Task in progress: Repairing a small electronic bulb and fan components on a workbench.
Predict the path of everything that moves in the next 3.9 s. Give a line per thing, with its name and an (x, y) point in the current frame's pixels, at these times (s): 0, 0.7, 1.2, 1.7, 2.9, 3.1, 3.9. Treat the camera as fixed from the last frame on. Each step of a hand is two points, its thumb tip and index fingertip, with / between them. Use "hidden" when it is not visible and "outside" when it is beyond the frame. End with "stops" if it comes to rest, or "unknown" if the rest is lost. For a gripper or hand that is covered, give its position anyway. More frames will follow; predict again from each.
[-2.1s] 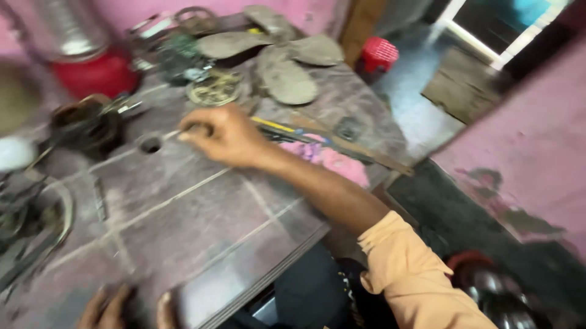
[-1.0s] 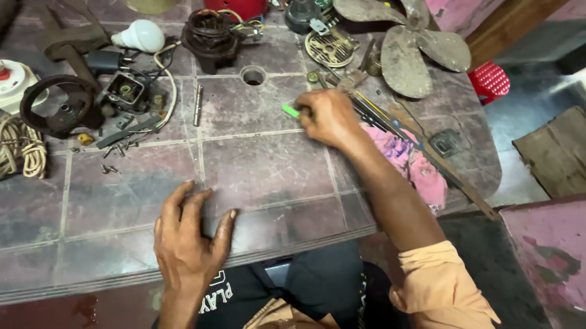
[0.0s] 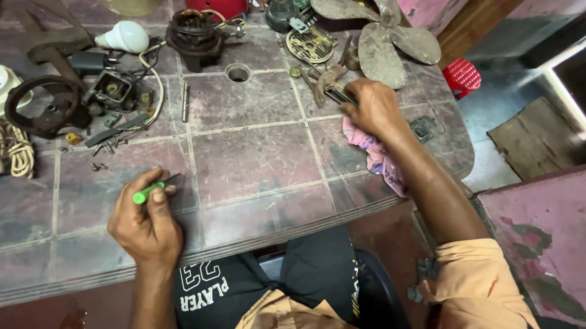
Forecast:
green-handled screwdriver: (154, 190) (151, 190) (149, 189) (147, 188) (131, 191) (132, 190) (145, 188)
pink patterned cloth: (377, 154) (377, 154) (377, 154) (377, 154) (377, 154) (377, 154) (366, 140)
left hand: (156, 185)/(154, 171) (152, 186)/(154, 171) (150, 184)/(153, 171) (148, 186)/(150, 172) (124, 190)/(136, 177) (126, 190)/(135, 177) (137, 187)/(143, 181)
right hand: (341, 108)/(348, 94) (316, 115)/(310, 110) (297, 121)/(294, 117) (292, 120)/(285, 117) (148, 152)/(130, 140) (273, 146)/(270, 126) (373, 170)/(370, 138)

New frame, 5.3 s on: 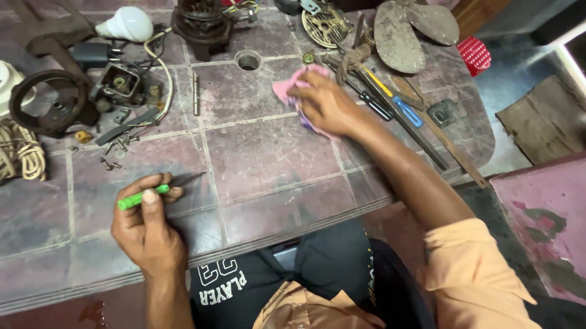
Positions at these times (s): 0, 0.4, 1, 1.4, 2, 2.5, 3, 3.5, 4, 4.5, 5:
green-handled screwdriver: (157, 191) (156, 191) (135, 200) (100, 211) (115, 201) (207, 185) (205, 179) (197, 178) (185, 183) stops
pink patterned cloth: (300, 93) (311, 86) (218, 123) (189, 128) (371, 120) (345, 120) (345, 120) (345, 120) (345, 120) (353, 125) (310, 132)
small green plastic ring: (309, 58) (309, 58) (309, 58) (309, 58) (309, 58) (306, 58) (302, 58) (299, 59) (290, 126) (276, 101) hidden
left hand: (149, 191)/(152, 180) (149, 191)/(155, 180) (128, 206)/(136, 190) (109, 214)/(112, 196) (120, 206)/(119, 192) (216, 183)/(214, 166) (221, 183)/(215, 163) (202, 186)/(202, 166) (281, 153)/(267, 121) (274, 111)/(267, 95) (266, 104)/(262, 87)
right hand: (302, 107)/(289, 93) (318, 80)/(311, 61) (237, 149)/(222, 146) (212, 146)/(192, 138) (370, 138)/(362, 121) (311, 40)/(312, 32) (316, 45)/(313, 33) (303, 70)/(296, 62) (300, 126)/(295, 120) (339, 117)/(341, 101) (271, 82)/(269, 76)

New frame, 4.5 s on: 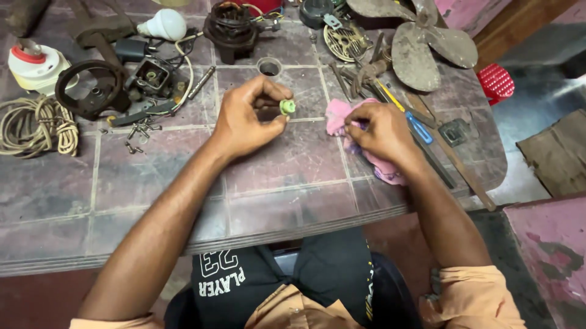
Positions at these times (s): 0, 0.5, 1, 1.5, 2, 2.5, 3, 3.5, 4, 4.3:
pink patterned cloth: (359, 137) (317, 139) (309, 138) (310, 139) (309, 138) (310, 140) stops
small green plastic ring: (287, 107) hidden hidden hidden (281, 108) (281, 102) (276, 105) (273, 97) stops
left hand: (284, 116)/(279, 101) (278, 110)/(276, 95) (274, 115)/(273, 108) (275, 120)/(277, 106) (278, 117)/(279, 108) (280, 116)/(277, 100) (277, 116)/(274, 103) (271, 107)/(271, 98) (276, 116)/(271, 103) (273, 111)/(272, 97)
right hand: (346, 129)/(350, 114) (285, 90)/(283, 84) (280, 112)/(281, 100) (282, 113)/(285, 108) (293, 105)/(293, 98) (293, 102)/(283, 92) (284, 114)/(286, 104) (283, 106)/(278, 97) (284, 108)/(282, 101) (288, 113)/(286, 105)

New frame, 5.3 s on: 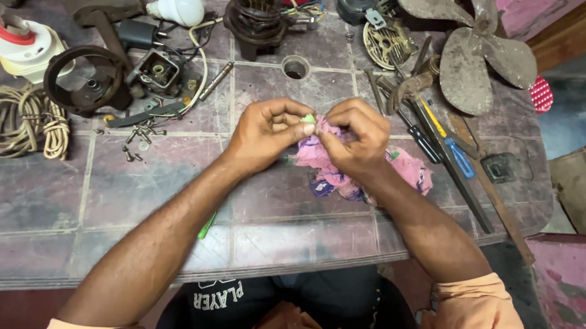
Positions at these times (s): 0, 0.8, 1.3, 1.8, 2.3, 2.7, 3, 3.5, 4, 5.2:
pink patterned cloth: (337, 168) (329, 169) (330, 173) (333, 177) (328, 179) (323, 181) (323, 184) (394, 171) (407, 148) (407, 148)
small green plastic ring: (309, 120) (303, 117) (304, 119) (305, 121) (127, 78) (134, 98) hidden hidden hidden (146, 107)
white LED bulb: (178, 9) (178, 9) (178, 9) (178, 9) (178, 9) (178, 9) (178, 9) (178, 9) outside (306, 127)
left hand: (307, 129)/(310, 115) (304, 124)/(307, 114) (305, 126)/(305, 125) (308, 134)/(302, 118) (141, 87)/(118, 67) (120, 93)/(112, 83) (118, 81)/(119, 73) (166, 24)/outside (221, 13)/outside (307, 154)/(292, 102)
right hand: (319, 124)/(328, 121) (320, 116)/(320, 110) (317, 127)/(317, 120) (323, 130)/(323, 121) (316, 126)/(312, 115) (311, 128)/(310, 116) (304, 142)/(301, 120) (366, 135)/(368, 118) (394, 78)/(404, 62) (323, 140)/(325, 121)

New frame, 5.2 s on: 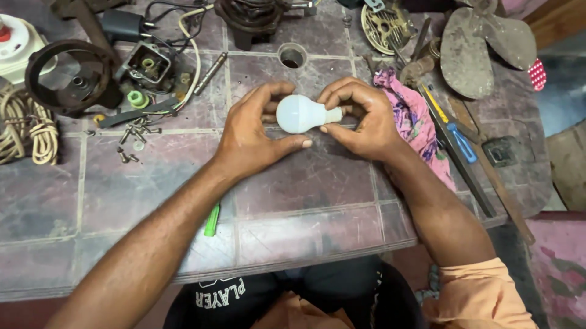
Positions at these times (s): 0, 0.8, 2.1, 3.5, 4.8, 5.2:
pink patterned cloth: (414, 126) (414, 126) (436, 109) (378, 143) (403, 140) (403, 140)
white LED bulb: (306, 114) (307, 125) (296, 128) (300, 120) (284, 129) (279, 135)
left hand: (307, 142)/(290, 88) (312, 149)/(305, 110) (284, 147)/(278, 118) (289, 137)/(282, 110) (270, 132)/(263, 123) (269, 139)/(262, 129)
right hand: (323, 128)/(325, 107) (315, 132)/(317, 110) (482, 69)/(495, 44) (395, 97)/(391, 82) (292, 156)/(289, 109) (282, 156)/(272, 123)

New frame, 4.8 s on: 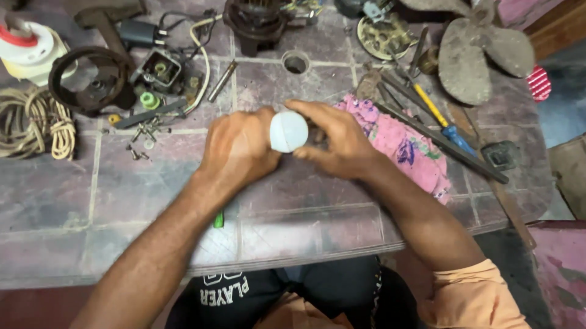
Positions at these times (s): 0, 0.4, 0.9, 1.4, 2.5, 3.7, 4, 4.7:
left hand: (275, 135)/(268, 126) (273, 142)/(267, 132) (273, 136)/(268, 126) (277, 133)/(272, 125) (277, 130)/(272, 116) (270, 118)/(268, 111) (274, 127)/(270, 117) (280, 123)/(277, 120)
right hand: (296, 156)/(294, 112) (286, 158)/(276, 125) (292, 146)/(283, 121) (294, 143)/(287, 121) (300, 132)/(291, 118) (301, 123)/(294, 116) (290, 142)/(287, 110) (302, 130)/(292, 135)

